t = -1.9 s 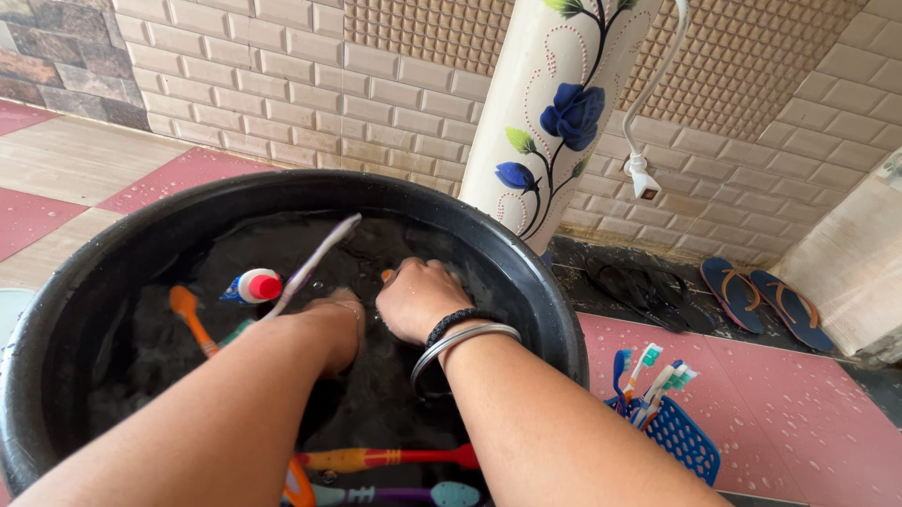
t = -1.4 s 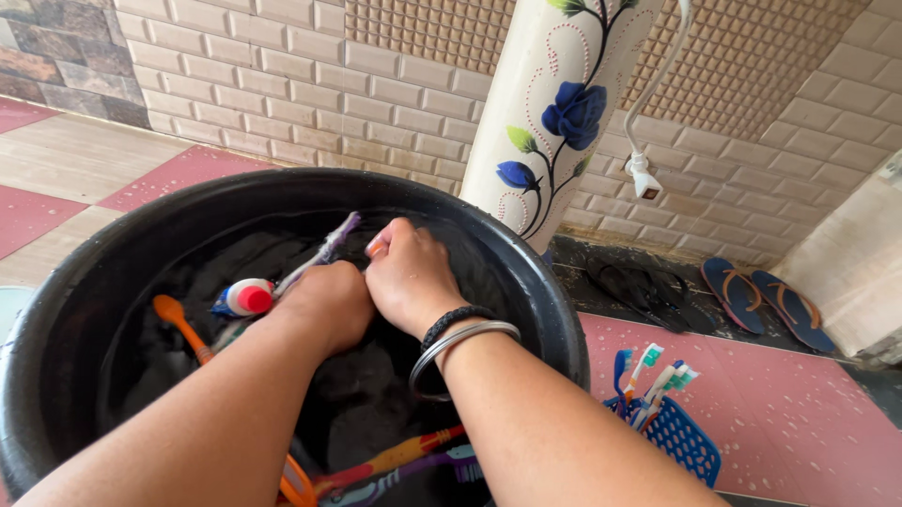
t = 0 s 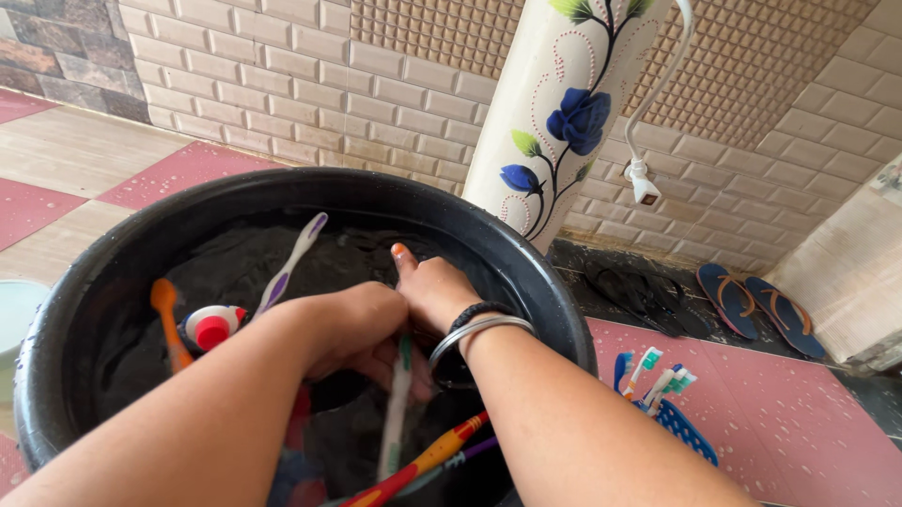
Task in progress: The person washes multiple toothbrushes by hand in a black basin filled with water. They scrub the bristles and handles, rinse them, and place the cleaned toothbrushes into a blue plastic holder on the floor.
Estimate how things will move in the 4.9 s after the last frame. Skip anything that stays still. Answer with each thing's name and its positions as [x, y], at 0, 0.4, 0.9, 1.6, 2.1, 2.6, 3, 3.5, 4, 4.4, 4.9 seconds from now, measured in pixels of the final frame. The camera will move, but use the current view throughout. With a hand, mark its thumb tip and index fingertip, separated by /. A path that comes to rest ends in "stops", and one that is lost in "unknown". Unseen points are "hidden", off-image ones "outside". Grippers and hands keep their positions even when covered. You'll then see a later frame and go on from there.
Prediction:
white and green toothbrush: [397, 406] [359, 319] [349, 262] [351, 325] [356, 321] [351, 337] [348, 347] [346, 373] [336, 357] [337, 344] [365, 291]
left hand: [411, 322]/[434, 354] [381, 257]/[356, 244] [348, 239]/[348, 242] [405, 254]/[406, 289] [396, 237]/[416, 241] [397, 251]/[410, 242] [382, 296]/[380, 291] [391, 322]/[389, 315] [392, 297]/[359, 267] [380, 280]/[330, 259] [382, 269]/[371, 271]
right hand: [400, 254]/[409, 298] [377, 242]/[377, 252] [393, 215]/[370, 218] [409, 191]/[403, 232] [401, 195]/[374, 229] [407, 202]/[384, 250] [375, 261]/[371, 255] [402, 246]/[402, 291] [397, 249]/[406, 268] [369, 271]/[376, 259] [386, 262]/[396, 232]

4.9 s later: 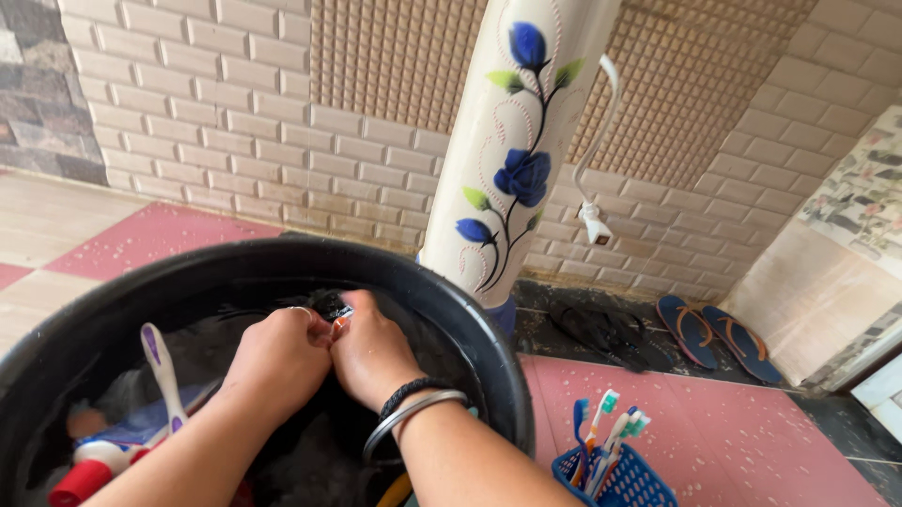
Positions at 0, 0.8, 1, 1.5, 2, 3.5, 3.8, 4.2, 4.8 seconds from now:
white and green toothbrush: [313, 359] [452, 243] [568, 226] [681, 343] [654, 428] [628, 455] [617, 460] stops
left hand: [331, 334]/[322, 336] [468, 206]/[464, 225] [644, 168]/[614, 194] [769, 294]/[724, 328] [713, 394]/[695, 412] [657, 401]/[672, 449] [675, 400]/[669, 442] [689, 351]/[670, 394] [432, 309]/[435, 364]
right hand: [335, 327]/[347, 295] [475, 182]/[457, 174] [627, 157]/[601, 140] [759, 272]/[737, 257] [693, 382]/[682, 372] [672, 448]/[663, 420] [687, 432]/[674, 400] [656, 359]/[638, 345] [443, 368]/[447, 317]

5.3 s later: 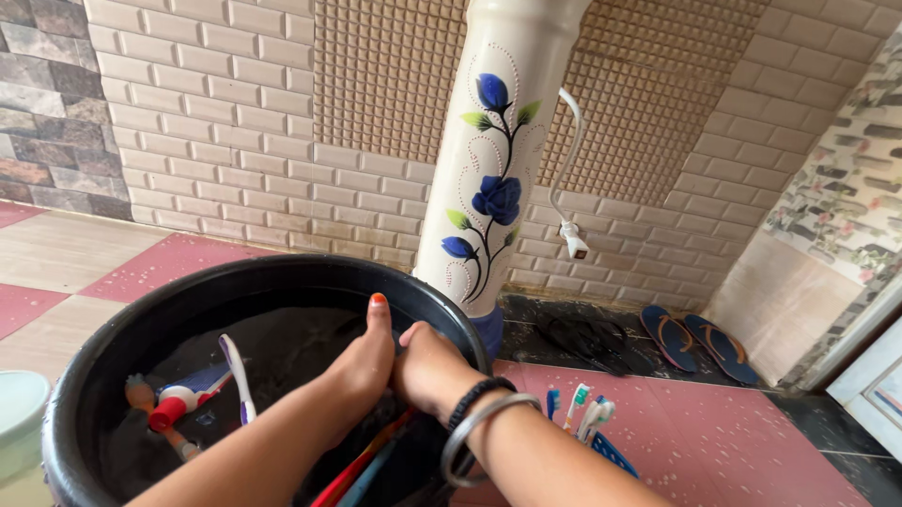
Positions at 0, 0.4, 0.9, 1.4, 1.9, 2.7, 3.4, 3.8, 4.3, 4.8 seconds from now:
red and yellow toothbrush: [364, 459] [360, 436] [360, 442] [380, 454] [349, 494] [268, 443] [329, 387] [363, 356] [334, 365] [304, 374]
left hand: [378, 302]/[399, 357] [330, 295]/[360, 333] [368, 337]/[383, 369] [375, 349]/[386, 330] [368, 370]/[367, 357] [329, 384]/[334, 381] [367, 344]/[375, 352] [360, 359]/[367, 349] [334, 380]/[328, 388] [336, 352]/[321, 362]
right hand: [387, 375]/[407, 347] [374, 356]/[393, 321] [377, 338]/[385, 333] [377, 305]/[392, 315] [352, 366]/[384, 357] [366, 356]/[375, 359] [384, 299]/[396, 317] [382, 332]/[381, 322] [349, 348]/[340, 346] [341, 351]/[345, 348]

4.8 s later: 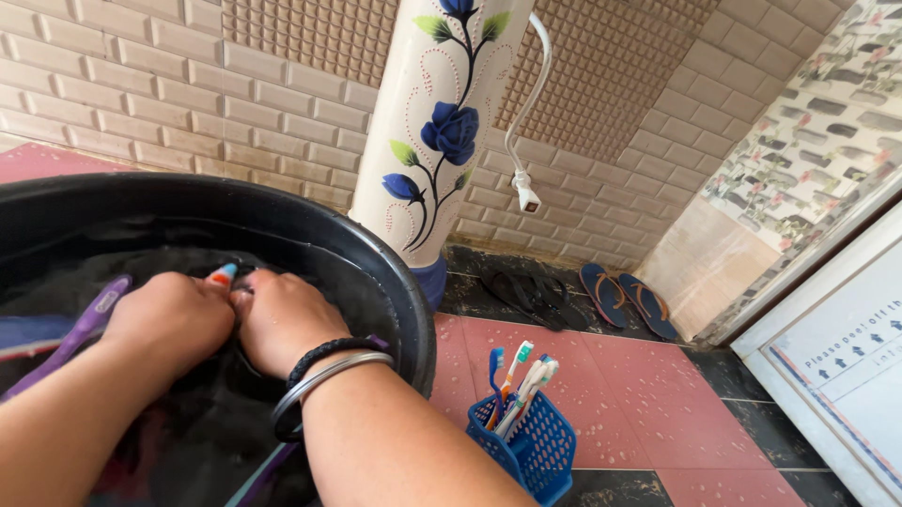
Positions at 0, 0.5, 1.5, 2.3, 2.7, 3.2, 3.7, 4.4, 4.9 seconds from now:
red and yellow toothbrush: [190, 324] [220, 326] hidden hidden [166, 402] [224, 354] hidden hidden hidden
left hand: [236, 297]/[217, 309] [253, 297]/[228, 323] [240, 326]/[211, 353] [201, 330]/[194, 337] [244, 290]/[264, 302] [258, 293]/[272, 314] [256, 312]/[240, 337] [245, 247]/[220, 299] [237, 303]/[217, 305]
right hand: [236, 297]/[244, 293] [264, 318]/[248, 303] [250, 311]/[232, 288] [259, 339]/[248, 308] [243, 263]/[259, 279] [275, 241]/[281, 292] [246, 308]/[249, 305] [244, 294]/[250, 282] [247, 306]/[233, 284]

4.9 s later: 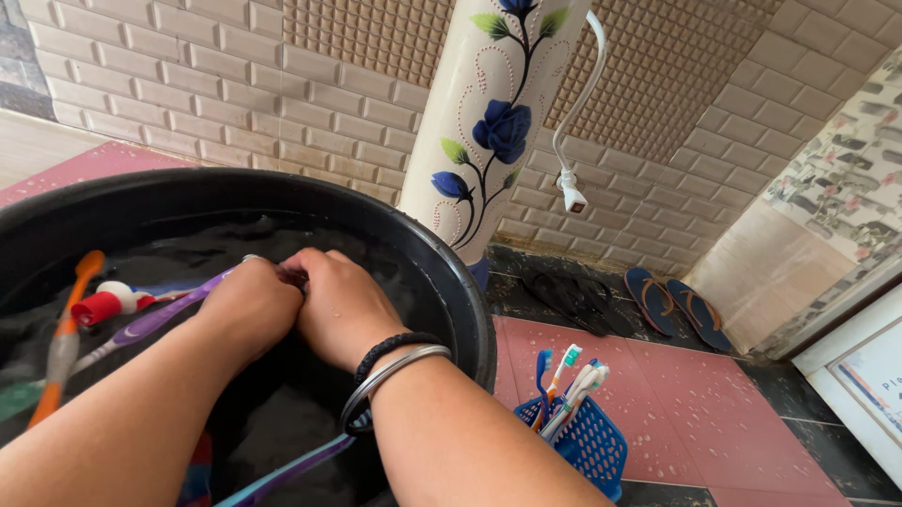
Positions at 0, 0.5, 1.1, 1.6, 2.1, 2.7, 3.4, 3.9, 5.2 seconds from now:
red and yellow toothbrush: hidden hidden hidden [237, 395] [231, 387] [224, 378] hidden hidden hidden
left hand: [288, 291]/[270, 293] [282, 322]/[285, 315] [278, 232]/[267, 282] [295, 197]/[325, 236] [305, 282]/[298, 306] [296, 259]/[316, 280] [314, 283]/[318, 322] [296, 300]/[283, 308] [296, 278]/[275, 285]
right hand: [302, 294]/[289, 273] [304, 290]/[293, 275] [286, 259]/[292, 275] [312, 223]/[330, 267] [302, 343]/[293, 330] [298, 243]/[305, 261] [337, 239]/[337, 289] [310, 315]/[295, 295] [302, 306]/[296, 280]

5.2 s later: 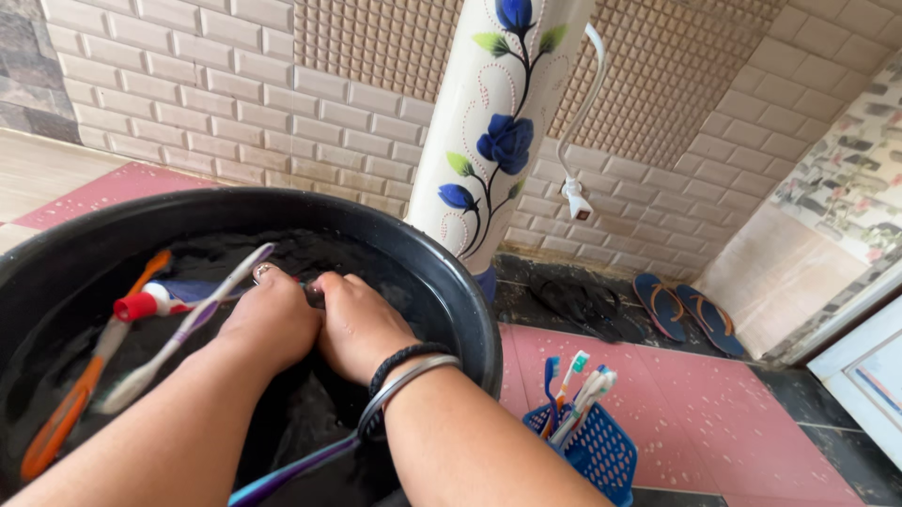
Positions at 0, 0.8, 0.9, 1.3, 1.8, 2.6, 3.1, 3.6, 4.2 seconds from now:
red and yellow toothbrush: hidden hidden [266, 389] [275, 374] [300, 336] hidden hidden hidden [301, 294]
left hand: [315, 287]/[295, 295] [310, 309]/[306, 289] [317, 307]/[311, 302] [338, 265]/[352, 279] [312, 325]/[324, 313] [314, 332]/[308, 338] [324, 282]/[336, 279] [319, 319]/[324, 323] [317, 269]/[316, 284]
right hand: [321, 314]/[315, 290] [313, 275]/[301, 267] [313, 272]/[300, 259] [319, 245]/[337, 260] [340, 285]/[354, 319] [312, 307]/[307, 315] [326, 237]/[343, 262] [315, 286]/[328, 299] [314, 258]/[306, 277]

